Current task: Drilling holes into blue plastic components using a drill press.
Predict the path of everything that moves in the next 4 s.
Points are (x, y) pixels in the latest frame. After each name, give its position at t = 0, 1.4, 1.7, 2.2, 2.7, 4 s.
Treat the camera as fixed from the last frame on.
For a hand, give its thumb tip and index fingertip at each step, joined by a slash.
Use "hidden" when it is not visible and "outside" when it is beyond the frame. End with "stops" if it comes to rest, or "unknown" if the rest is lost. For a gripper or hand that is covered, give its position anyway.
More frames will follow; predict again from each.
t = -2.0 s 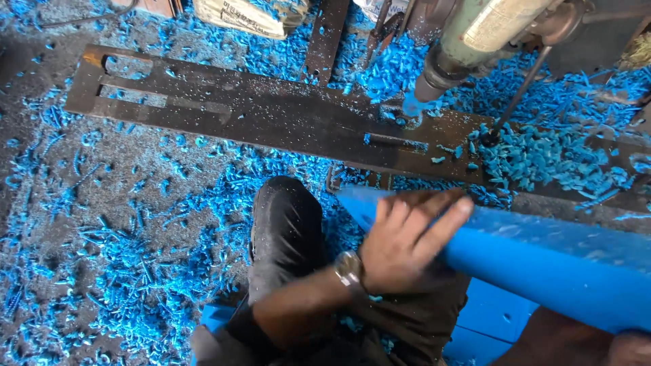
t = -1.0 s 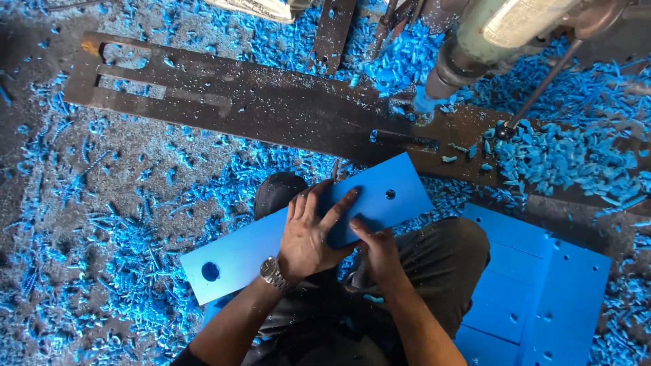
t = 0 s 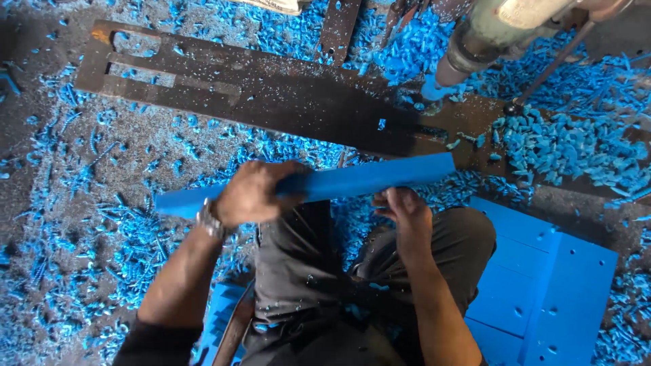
blue plastic plate with two holes: (307, 186) (337, 215) (339, 213) (307, 206) (307, 202) (350, 155)
drill press feed handle: (557, 59) (557, 59) (557, 59) (557, 59) (557, 59) (609, 45)
left hand: (302, 205)/(308, 171) (345, 248)/(337, 202) (347, 248)/(349, 181) (342, 224)/(347, 163) (348, 217)/(347, 156) (408, 157)/(403, 96)
right hand: (388, 194)/(382, 189) (437, 221)/(415, 188) (413, 215)/(404, 194) (491, 195)/(495, 185) outside (583, 78)/(554, 94)

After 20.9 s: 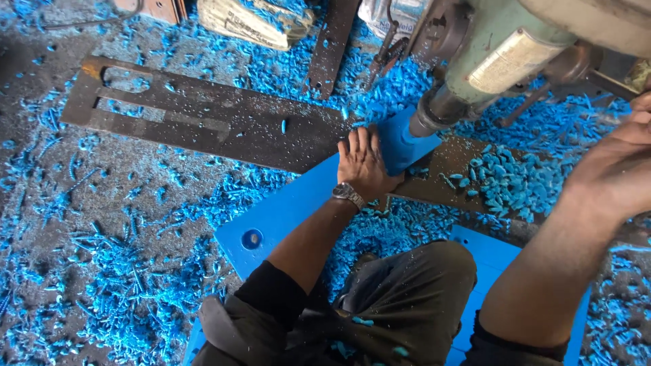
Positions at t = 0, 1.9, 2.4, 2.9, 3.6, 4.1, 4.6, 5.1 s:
drill press feed handle: hidden hidden (598, 94) (603, 96) (594, 93) (591, 67) (561, 104) (566, 134)

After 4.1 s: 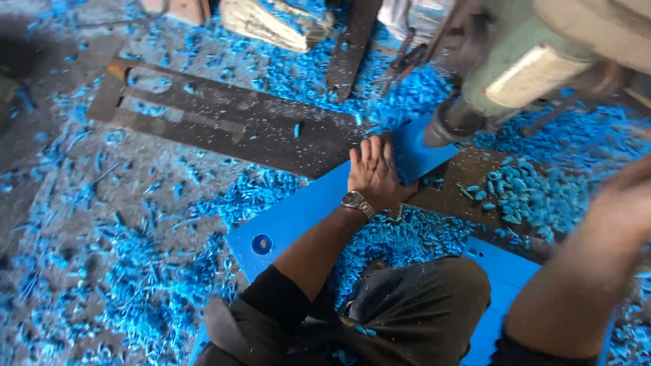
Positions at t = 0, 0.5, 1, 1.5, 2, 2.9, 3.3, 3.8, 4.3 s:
blue plastic plate with two holes: (342, 194) (343, 195) (341, 199) (313, 240) (328, 260) outside outside outside outside
drill press feed handle: (610, 86) (581, 119) (582, 156) (613, 283) (613, 283) hidden hidden hidden hidden
left hand: (416, 187)/(383, 132) (418, 189)/(384, 133) (414, 198)/(381, 137) (333, 264)/(318, 202) (329, 281)/(356, 247) outside outside outside outside
right hand: outside/(645, 150) outside (581, 176)/(539, 207) (406, 284)/(398, 295) (371, 313)/(367, 309) outside outside outside outside

